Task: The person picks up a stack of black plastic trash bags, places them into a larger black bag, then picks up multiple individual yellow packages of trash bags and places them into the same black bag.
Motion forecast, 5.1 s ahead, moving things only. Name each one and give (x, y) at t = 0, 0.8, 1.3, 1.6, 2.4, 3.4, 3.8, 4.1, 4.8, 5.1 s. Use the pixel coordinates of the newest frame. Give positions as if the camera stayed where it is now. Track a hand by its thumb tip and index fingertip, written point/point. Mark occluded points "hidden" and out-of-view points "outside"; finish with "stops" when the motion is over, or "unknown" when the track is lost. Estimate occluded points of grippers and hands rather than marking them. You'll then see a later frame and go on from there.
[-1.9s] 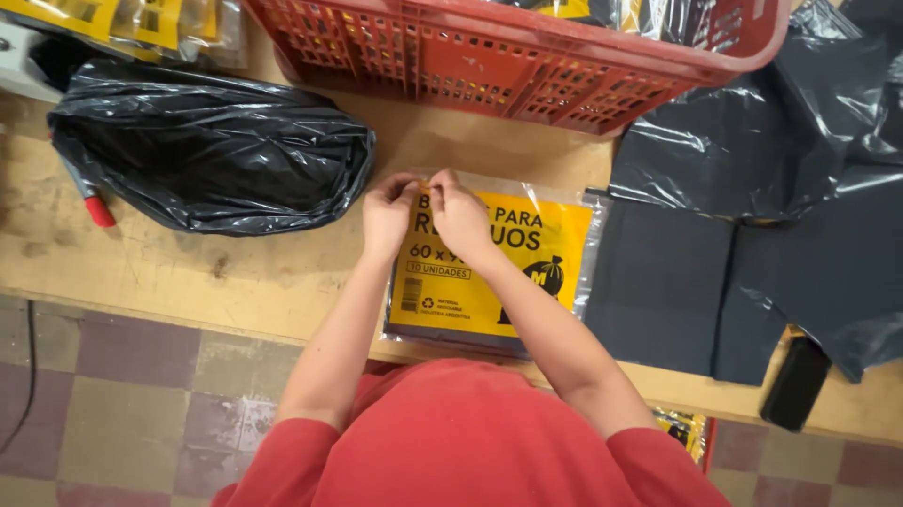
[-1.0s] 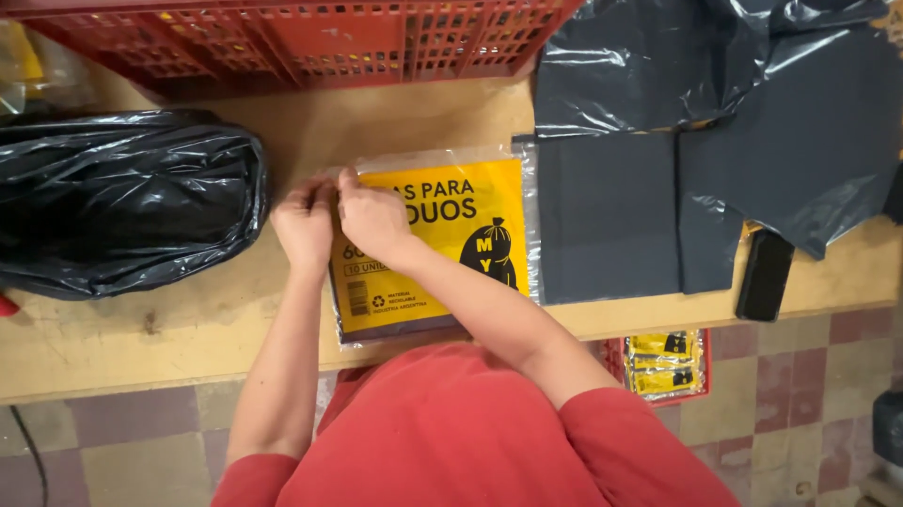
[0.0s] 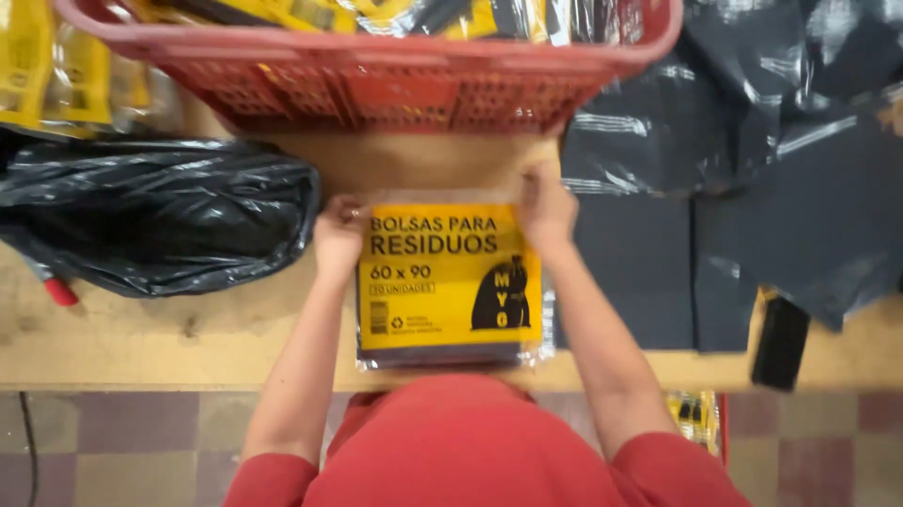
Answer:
yellow package of trash bags: hidden outside outside outside (460, 279) (456, 264) (453, 265) (456, 264) stops
left hand: (366, 214)/(363, 203) (359, 214)/(361, 209) (368, 188)/(357, 175) (308, 57)/(329, 57) (381, 242)/(366, 230) (368, 186)/(365, 185) (362, 188)/(352, 188) (370, 202)/(363, 195) (369, 203)/(365, 201) (363, 196)/(364, 193)
right hand: (527, 190)/(528, 183) outside outside outside (563, 313)/(575, 324) (548, 291)/(558, 285) (606, 208)/(605, 200) (605, 161)/(609, 155) (604, 170)/(610, 162) (614, 166)/(621, 159)

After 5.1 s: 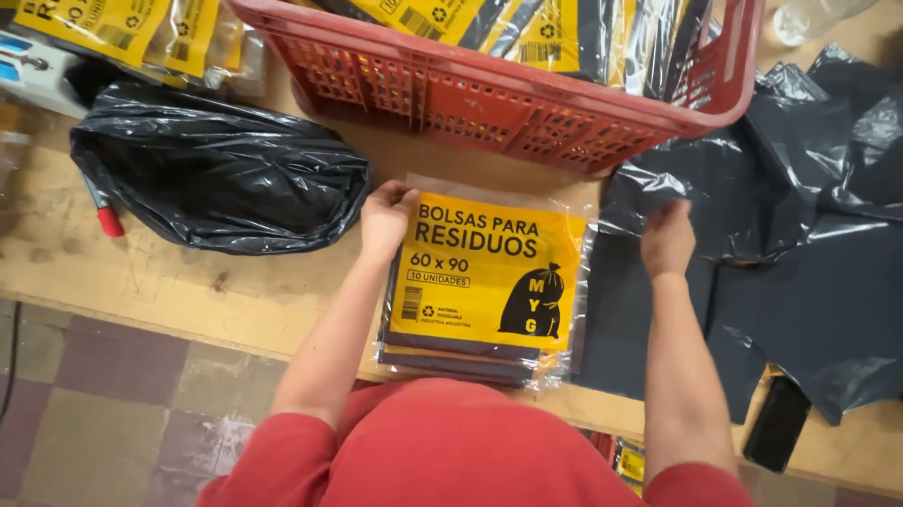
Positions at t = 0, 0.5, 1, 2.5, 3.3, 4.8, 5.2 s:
yellow package of trash bags: (488, 276) (481, 280) (482, 277) (488, 281) (482, 297) (476, 349) hidden
yellow package of trash bags: outside outside outside outside outside (512, 220) (490, 298)
left hand: (418, 195)/(418, 192) (416, 196)/(418, 188) (412, 199)/(416, 193) (424, 206)/(420, 207) (422, 212)/(415, 204) (429, 225)/(411, 192) (444, 260)/(422, 226)
right hand: (652, 218)/(660, 212) (437, 203)/(443, 205) (435, 208)/(438, 195) (564, 273)/(579, 275) (570, 37)/(591, 40) (642, 287)/(688, 255) (553, 334)/(585, 329)

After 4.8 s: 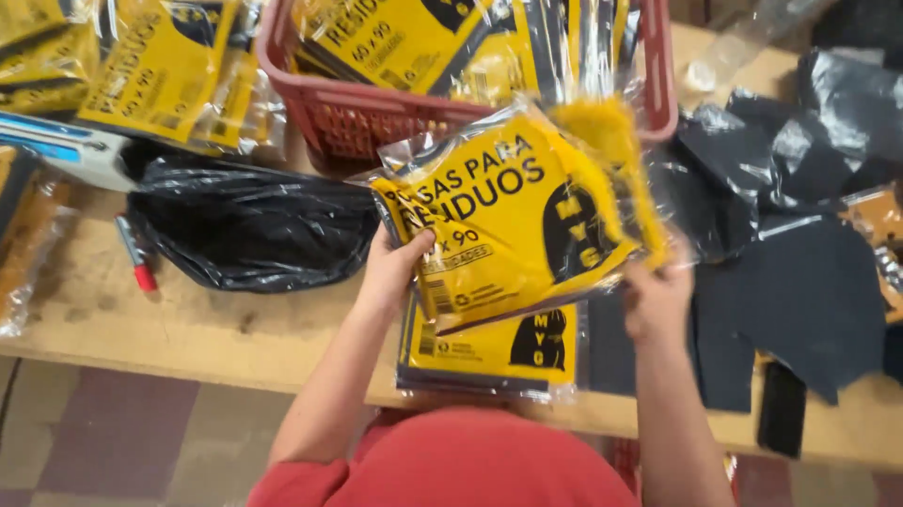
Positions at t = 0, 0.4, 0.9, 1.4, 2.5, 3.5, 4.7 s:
yellow package of trash bags: (508, 218) (490, 304) (500, 309) stops
left hand: (439, 233)/(421, 210) (452, 270)/(428, 248) (451, 272)/(433, 244) (435, 240)/(432, 240) (441, 229)/(439, 229) (427, 236)/(432, 231) (431, 234)/(430, 235)
right hand: (622, 268)/(654, 235) (556, 335)/(583, 330) (586, 330)/(594, 322) (574, 328)/(584, 329) (566, 224)/(554, 207) (439, 238)/(444, 239) (606, 246)/(609, 257)

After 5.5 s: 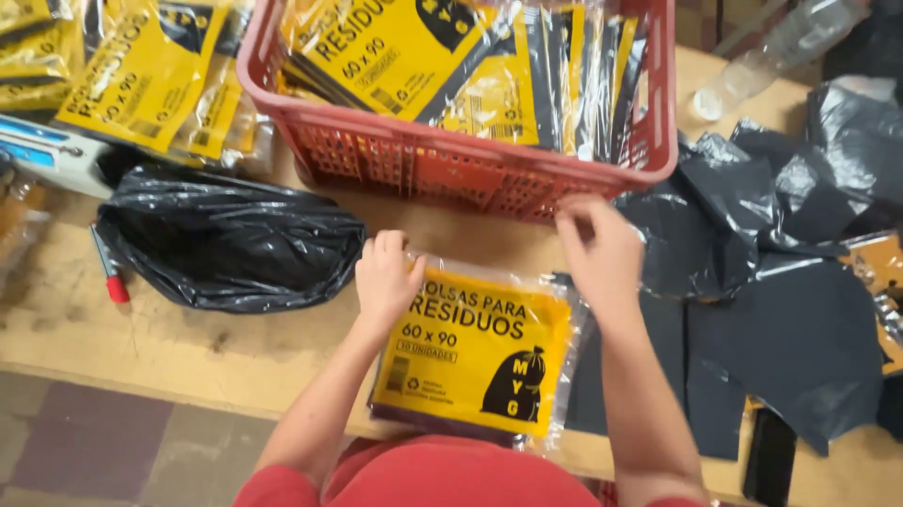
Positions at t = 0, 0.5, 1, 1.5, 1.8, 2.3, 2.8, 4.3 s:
yellow package of trash bags: (392, 45) (380, 13) (385, 6) outside (399, 32) (576, 353) (508, 364) (509, 350)
left hand: (424, 260)/(404, 247) (373, 214)/(365, 209) (349, 104)/(381, 67) (364, 68)/(380, 62) (380, 16)/(390, 15) (499, 263)/(495, 267) (415, 330)/(422, 315) (417, 255)/(418, 260)
right hand: (552, 219)/(556, 211) (436, 42)/(461, 56) (462, 28)/(476, 29) (459, 34)/(469, 46) (493, 82)/(478, 97) (578, 269)/(506, 256) (545, 370)/(561, 347) (628, 265)/(637, 254)

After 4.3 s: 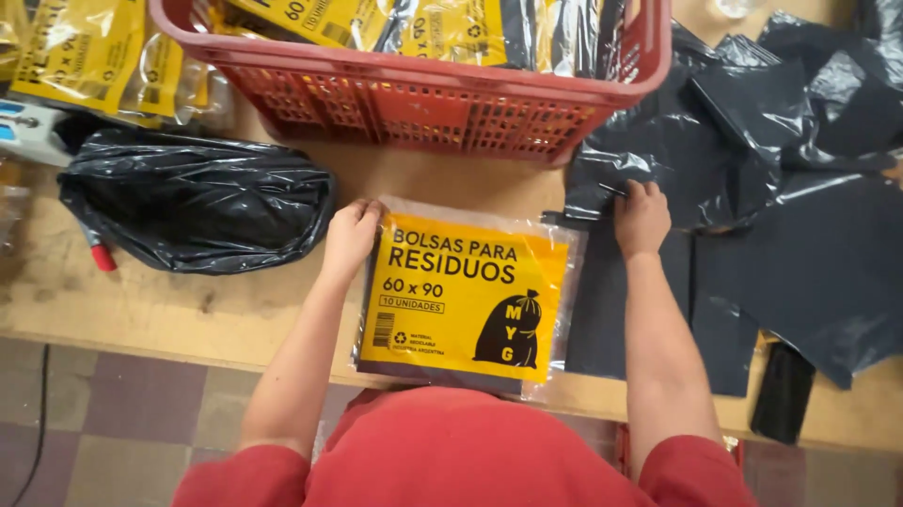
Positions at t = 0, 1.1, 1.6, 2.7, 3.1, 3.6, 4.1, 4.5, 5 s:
yellow package of trash bags: (468, 299) (461, 299) (462, 297) (464, 296) (461, 294) (456, 301) (458, 303) (451, 307) (447, 303)
left hand: (379, 205)/(384, 210) (393, 211)/(397, 203) (389, 215)/(396, 212) (400, 220)/(397, 214) (401, 217)/(398, 212) (371, 265)/(358, 268) (378, 314)/(366, 284) (369, 315)/(363, 287) (372, 319)/(366, 287)
right hand: (620, 199)/(631, 187) (414, 222)/(417, 219) (407, 228)/(416, 221) (635, 191)/(642, 183) (634, 192)/(631, 182) (546, 304)/(568, 297) (516, 325)/(531, 326) (506, 325)/(523, 324) (500, 314)/(522, 315)

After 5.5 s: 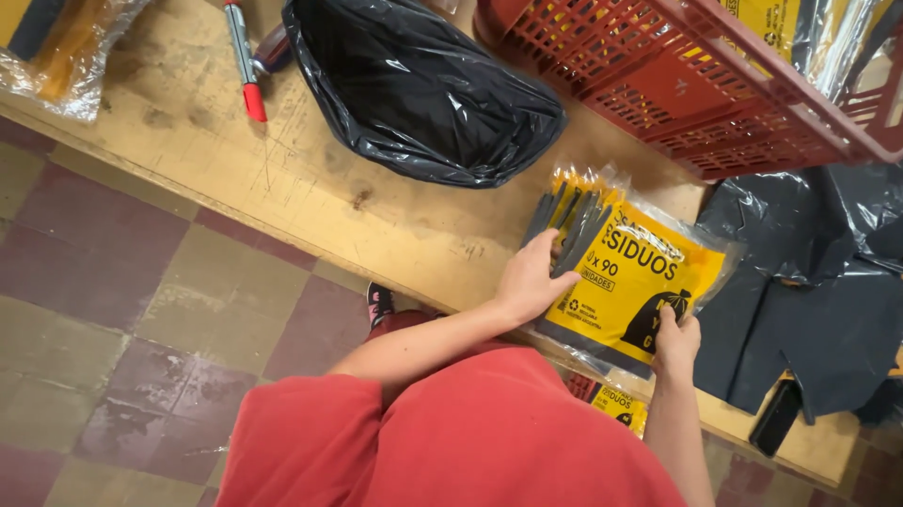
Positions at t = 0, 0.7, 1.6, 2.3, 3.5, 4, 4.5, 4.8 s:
yellow package of trash bags: (635, 284) (637, 286) (631, 273) (633, 271) (629, 263) (615, 267) (626, 288) (623, 287)
left hand: (577, 276)/(565, 239) (579, 277)/(561, 258) (573, 263)/(550, 238) (572, 259)/(549, 234) (571, 248)/(541, 217) (530, 369)/(501, 368) (577, 395)/(537, 387) (592, 285)/(531, 257)
right hand: (662, 303)/(677, 312) (661, 298)/(665, 310) (647, 294)/(658, 290) (646, 297)/(656, 286) (644, 283)/(660, 274) (631, 213)/(662, 193) (617, 221)/(646, 194) (696, 296)/(697, 310)

